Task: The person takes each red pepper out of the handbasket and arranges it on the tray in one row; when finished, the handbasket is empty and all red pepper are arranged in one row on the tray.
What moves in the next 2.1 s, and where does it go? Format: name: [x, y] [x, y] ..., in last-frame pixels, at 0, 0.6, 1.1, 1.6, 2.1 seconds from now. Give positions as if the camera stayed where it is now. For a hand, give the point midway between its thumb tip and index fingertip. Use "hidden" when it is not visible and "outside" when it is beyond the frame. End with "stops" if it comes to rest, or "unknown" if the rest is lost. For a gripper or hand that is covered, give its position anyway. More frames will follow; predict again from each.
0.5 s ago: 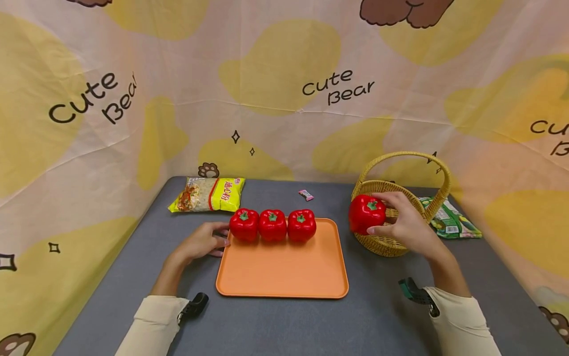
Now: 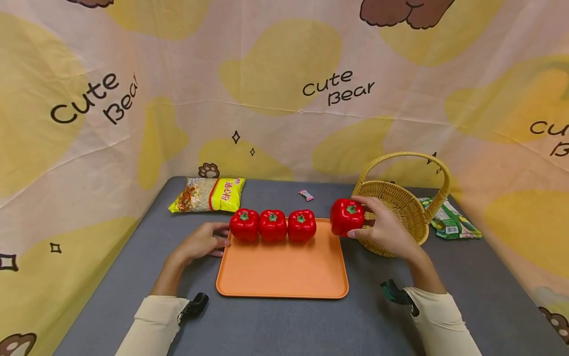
red bell pepper: [347, 217] [336, 220] [331, 224] stops
right hand: [347, 215] [334, 219] [330, 223] stops

